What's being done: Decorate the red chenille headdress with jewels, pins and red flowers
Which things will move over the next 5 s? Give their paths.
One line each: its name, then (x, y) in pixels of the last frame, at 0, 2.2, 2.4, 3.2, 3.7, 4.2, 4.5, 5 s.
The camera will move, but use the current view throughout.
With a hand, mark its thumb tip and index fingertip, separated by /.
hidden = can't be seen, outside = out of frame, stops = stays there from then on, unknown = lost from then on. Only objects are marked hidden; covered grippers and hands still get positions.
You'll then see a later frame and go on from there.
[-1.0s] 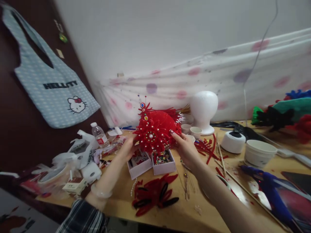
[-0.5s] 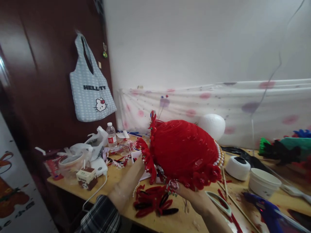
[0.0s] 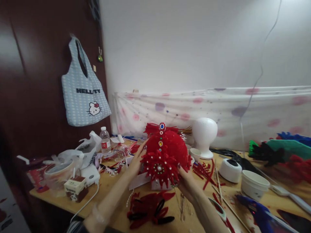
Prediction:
red chenille headdress: (164, 155) (160, 160) (162, 161) (160, 156) (161, 158) (159, 161) stops
green bead pins: hidden hidden hidden hidden hidden (183, 180) (183, 180) (192, 180)
left hand: (149, 149)/(149, 142) (162, 182)/(161, 179) (163, 183)/(163, 181) (164, 177)/(166, 176) (159, 183)/(159, 182) (146, 170)/(141, 162) (147, 171)/(143, 162) (193, 200)/(192, 206)

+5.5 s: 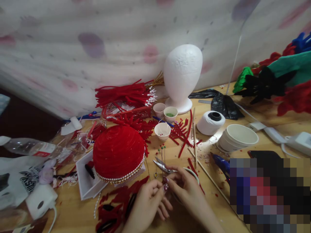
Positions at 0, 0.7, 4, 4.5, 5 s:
green bead pins: (162, 159) (169, 160) (111, 116) (114, 119) (113, 117)
left hand: (170, 183)/(167, 195) (149, 176)/(148, 188) (108, 118)/(112, 120) (112, 120)/(114, 122) (110, 121)/(113, 122)
right hand: (165, 176)/(164, 169) (182, 171)/(182, 168) unknown

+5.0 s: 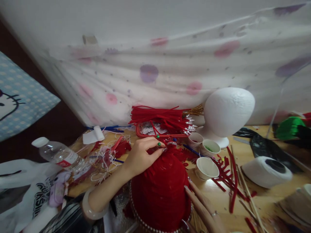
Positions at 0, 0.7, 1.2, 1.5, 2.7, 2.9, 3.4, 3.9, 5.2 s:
green bead pins: (160, 142) (160, 142) (162, 145) (161, 144) (151, 144) (151, 144) (151, 143) (109, 142) (206, 150)
left hand: (161, 148)/(165, 150) (161, 148)/(165, 150) (162, 151)/(165, 153) (162, 150)/(166, 150) (160, 148)/(164, 149) (161, 148)/(165, 150) (160, 147)/(164, 148) (139, 148)/(145, 151) (164, 181)/(158, 155)
right hand: (189, 211)/(185, 188) (188, 214)/(185, 189) (189, 215)/(185, 190) (189, 214)/(184, 188) (189, 217)/(184, 189) (190, 217)/(184, 189) (190, 217)/(185, 190) (198, 219)/(191, 196) (176, 152)/(174, 153)

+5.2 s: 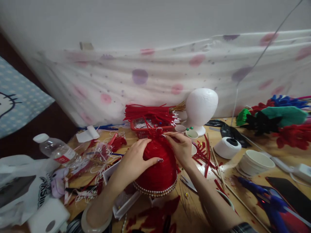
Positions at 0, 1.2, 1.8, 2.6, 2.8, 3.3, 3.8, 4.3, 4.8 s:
red chenille headdress: (156, 164) (156, 164) (156, 164) (156, 164) (156, 164) (156, 167) (155, 167) (148, 176) (146, 171)
green bead pins: (185, 130) (173, 132) (171, 133) (164, 129) (163, 128) (158, 131) (159, 140) (124, 165) (117, 163)
left hand: (157, 156)/(151, 140) (155, 155)/(151, 141) (154, 155)/(151, 141) (154, 155)/(152, 141) (154, 156)/(151, 141) (153, 156)/(146, 140) (151, 155)/(144, 139) (130, 177)/(135, 147) (126, 166)/(127, 157)
right hand: (165, 135)/(163, 136) (163, 135)/(159, 136) (163, 136)/(159, 139) (164, 136)/(160, 135) (163, 136)/(159, 136) (169, 141)/(164, 140) (173, 151)/(170, 158) (169, 203)/(167, 177) (163, 203)/(160, 182)

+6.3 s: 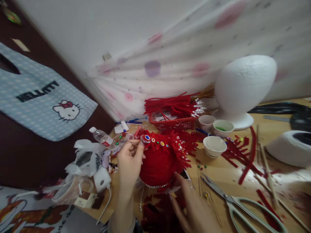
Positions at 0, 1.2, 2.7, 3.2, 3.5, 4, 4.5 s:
green bead pins: (121, 140) (120, 146) (128, 144) (137, 140) (137, 137) (136, 137) (142, 136)
left hand: (143, 143)/(140, 144) (144, 143)/(141, 142) (152, 146)/(152, 152) (153, 145)/(155, 149) (153, 145)/(155, 148) (152, 144)/(153, 150) (153, 144)/(157, 149)
right hand: (174, 195)/(171, 174) (175, 197)/(171, 176) (167, 151)/(165, 146) (170, 149)/(165, 146) stops

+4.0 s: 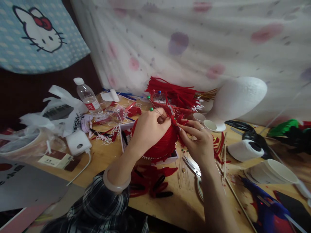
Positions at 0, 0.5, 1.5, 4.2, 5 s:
green bead pins: (153, 106) (159, 108) (146, 108) (140, 162) (145, 159)
blue hot glue gun: (265, 203) (265, 203) (265, 203) (238, 194) (234, 195)
left hand: (168, 119)/(168, 124) (169, 119)/(171, 125) (166, 121)/(166, 122) (170, 157)/(170, 157) (175, 157)/(170, 157)
right hand: (181, 128)/(175, 125) (180, 128)/(175, 126) (178, 131)/(176, 125) (220, 200)/(217, 193) (217, 200)/(214, 193)

